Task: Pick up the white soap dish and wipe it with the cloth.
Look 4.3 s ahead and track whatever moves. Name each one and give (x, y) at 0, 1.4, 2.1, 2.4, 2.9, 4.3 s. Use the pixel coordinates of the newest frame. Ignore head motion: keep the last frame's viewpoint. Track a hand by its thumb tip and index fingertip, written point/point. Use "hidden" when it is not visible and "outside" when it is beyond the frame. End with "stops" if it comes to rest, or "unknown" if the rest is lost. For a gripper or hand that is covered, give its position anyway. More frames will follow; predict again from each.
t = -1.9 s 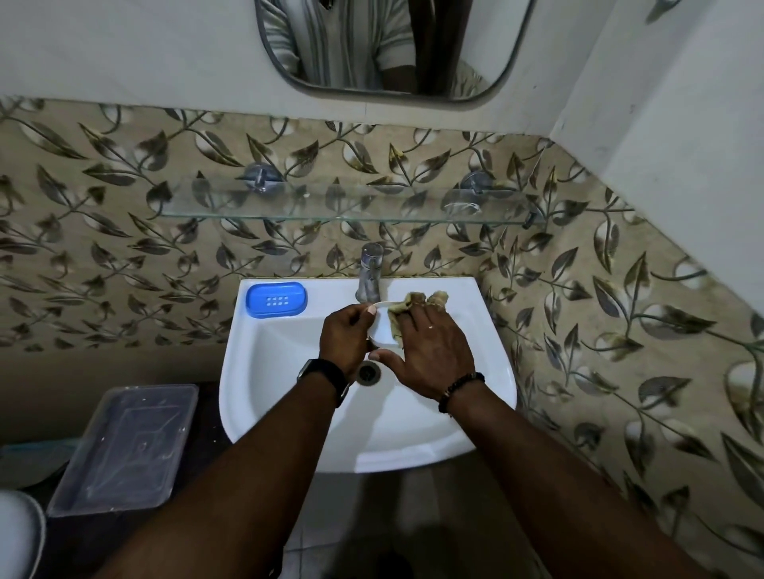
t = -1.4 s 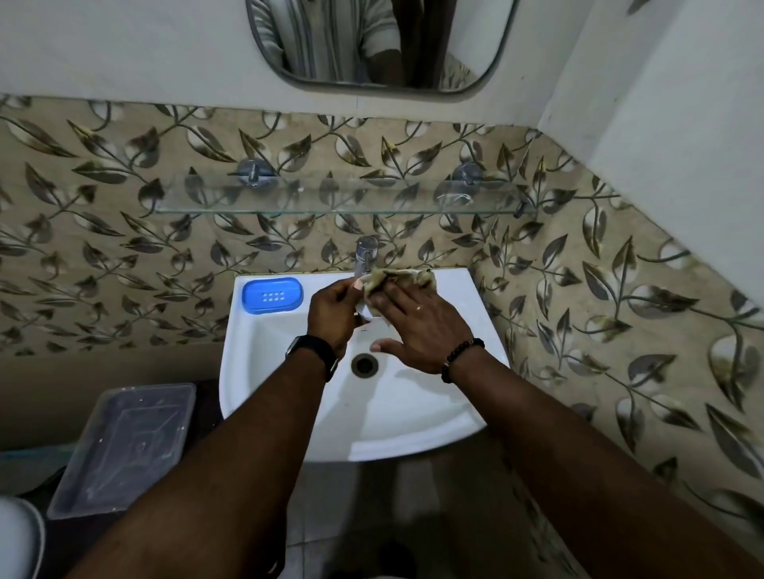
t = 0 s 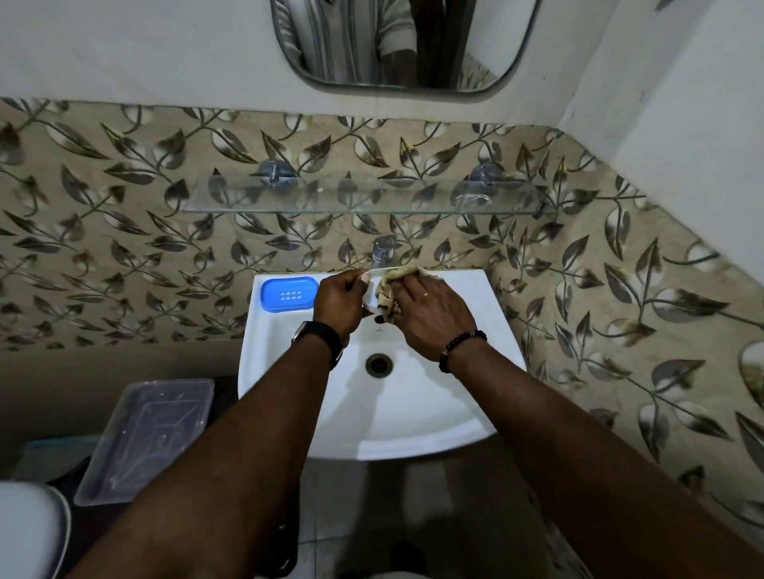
olive-beige cloth: (394, 288) (436, 251) (472, 252) (476, 249) (471, 253) (469, 283)
white soap dish lid with gold pattern: (374, 290) (409, 276) (429, 249) (432, 258) (430, 282) (434, 301)
left hand: (364, 277)/(376, 275) (380, 272)/(393, 279) (404, 274)/(408, 281) (416, 281)/(418, 290) (397, 267)/(401, 277) (420, 303)/(423, 297)
right hand: (394, 314)/(399, 286) (452, 266)/(454, 251) (458, 257)/(459, 249) (466, 257)/(468, 245) (470, 252)/(464, 255) (454, 288)/(454, 285)

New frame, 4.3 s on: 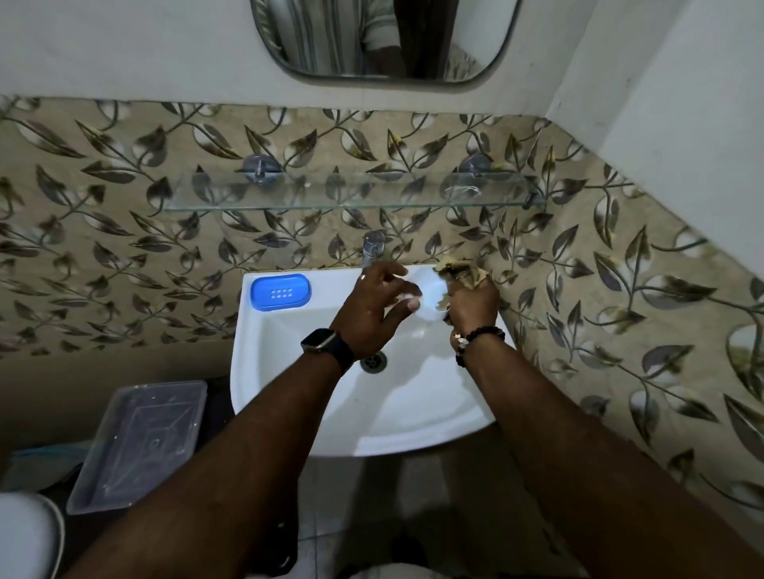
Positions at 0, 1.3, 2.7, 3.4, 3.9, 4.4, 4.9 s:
olive-beige cloth: (461, 276) (384, 292) (420, 368) (382, 379) (361, 369) (355, 355) (352, 336)
white soap dish lid with gold pattern: (426, 295) (391, 278) (395, 320) (355, 331) (344, 317) (344, 303) (337, 288)
left hand: (412, 297)/(415, 291) (361, 264)/(372, 297) (357, 316)/(357, 319) (319, 331)/(318, 323) (311, 316)/(310, 314) (317, 304)/(310, 303) (334, 300)/(330, 302)
right hand: (446, 281)/(446, 278) (381, 314)/(383, 329) (424, 337)/(434, 350) (384, 342)/(383, 347) (364, 338)/(366, 334) (359, 326)/(363, 320) (353, 310)/(353, 310)

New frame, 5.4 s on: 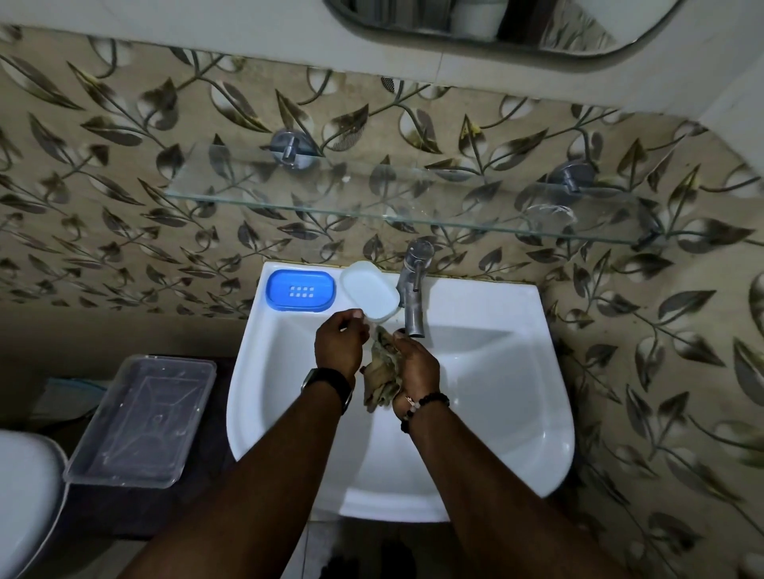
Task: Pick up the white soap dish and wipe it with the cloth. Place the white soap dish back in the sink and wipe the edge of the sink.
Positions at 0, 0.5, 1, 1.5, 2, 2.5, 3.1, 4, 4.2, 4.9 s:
olive-beige cloth: (381, 371) (384, 383) (419, 397) (472, 389) (481, 376) (503, 358) (518, 340) (521, 302) (517, 299) (515, 295)
left hand: (357, 312)/(364, 312) (371, 320)/(369, 309) (364, 325)/(364, 330) (457, 373)/(464, 371) (465, 349)/(465, 345) (484, 340)/(476, 348) (503, 320)/(514, 321) (507, 319)/(519, 302) (502, 332)/(516, 304) (513, 332)/(520, 295)
right hand: (388, 340)/(386, 337) (388, 350)/(385, 340) (423, 370)/(417, 359) (485, 351)/(474, 333) (491, 369)/(489, 352) (525, 350)/(525, 349) (548, 336)/(554, 324) (526, 323)/(523, 305) (508, 335)/(512, 307) (507, 340)/(524, 298)

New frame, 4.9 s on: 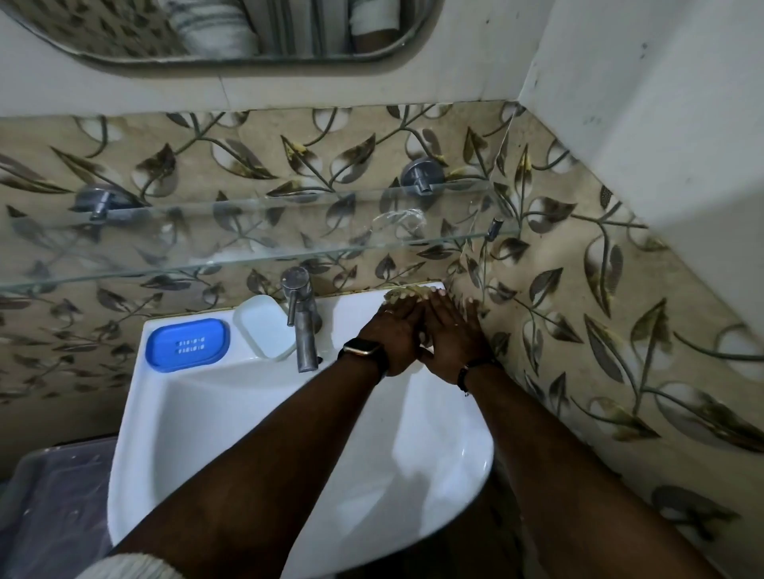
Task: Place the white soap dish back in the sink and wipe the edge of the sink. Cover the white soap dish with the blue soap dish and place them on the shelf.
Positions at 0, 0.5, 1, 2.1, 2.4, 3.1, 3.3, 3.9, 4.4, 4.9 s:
olive-beige cloth: (413, 298) (413, 309) (413, 319) stops
white soap dish lid with gold pattern: (265, 327) (265, 327) (265, 327) (265, 327) (265, 327) (265, 327) (265, 327) (265, 327) (250, 315) (253, 316)
blue perforated soap dish: (187, 344) (187, 344) (187, 344) (187, 344) (192, 339) (149, 341) (153, 358) (170, 388) stops
left hand: (419, 337)/(420, 297) (413, 354)/(410, 309) (197, 371)/(174, 323) (189, 394)/(176, 360) (189, 391)/(173, 358) (95, 375)/(128, 361) (45, 408)/(127, 364) (79, 411)/(161, 366) (67, 413)/(143, 372) (81, 404)/(149, 367)
right hand: (415, 346)/(425, 299) (414, 357)/(428, 305) (221, 373)/(216, 299) (206, 370)/(199, 359) (208, 365)/(205, 362) (178, 377)/(162, 379) (170, 410)/(150, 406) (207, 412)/(181, 395) (241, 353)/(236, 340) (255, 355)/(238, 327)

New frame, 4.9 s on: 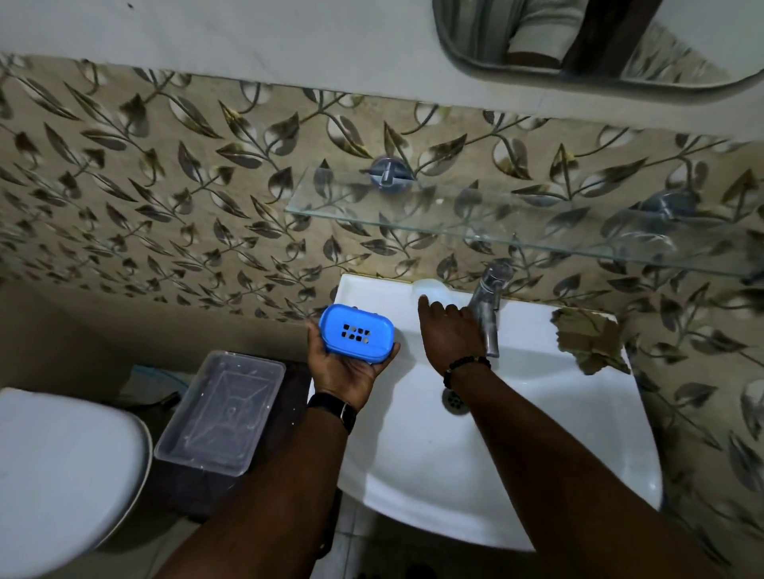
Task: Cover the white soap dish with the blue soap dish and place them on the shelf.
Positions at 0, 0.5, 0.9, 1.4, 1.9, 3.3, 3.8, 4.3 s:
white soap dish lid with gold pattern: (434, 295) (421, 313) (411, 340) (416, 338) (415, 339) (496, 84) (558, 146) (533, 182)
blue perforated soap dish: (357, 333) (383, 333) (387, 354) (397, 361) (396, 356) (487, 149) (556, 192) (531, 220)
left hand: (316, 322)/(362, 310) (343, 317)/(391, 306) (367, 317)/(418, 315) (373, 313)/(429, 318) (373, 311)/(438, 321) (482, 128)/(435, 68) (557, 164)/(500, 143) (531, 199)/(494, 174)
right hand: (441, 328)/(429, 300) (443, 318)/(435, 290) (420, 342)/(428, 299) (406, 364)/(434, 304) (408, 362)/(430, 298) (545, 102)/(560, 73) (597, 146)/(598, 153) (564, 192)/(568, 199)

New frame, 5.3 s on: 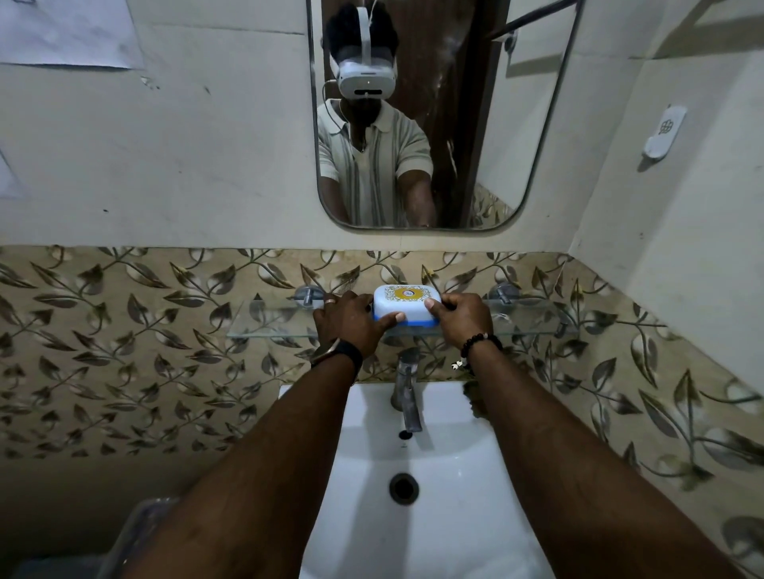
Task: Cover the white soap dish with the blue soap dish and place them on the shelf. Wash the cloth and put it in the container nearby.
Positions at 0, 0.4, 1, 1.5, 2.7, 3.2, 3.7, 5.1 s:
olive-beige cloth: (475, 398) (475, 398) (475, 398) (475, 398) (495, 403) (499, 399) (520, 404) (115, 483)
left hand: (402, 314)/(374, 305) (402, 313)/(373, 303) (397, 298)/(367, 285) (489, 387)/(475, 360) (484, 400)/(474, 383) (500, 399)/(501, 392) (511, 394)/(513, 381) (83, 503)/(64, 499)
right hand: (427, 299)/(434, 307) (426, 298)/(434, 303) (450, 281)/(451, 295) (525, 348)/(533, 356) (511, 399)/(518, 387) (499, 411)/(513, 388) (533, 403)/(531, 396) (123, 462)/(111, 449)

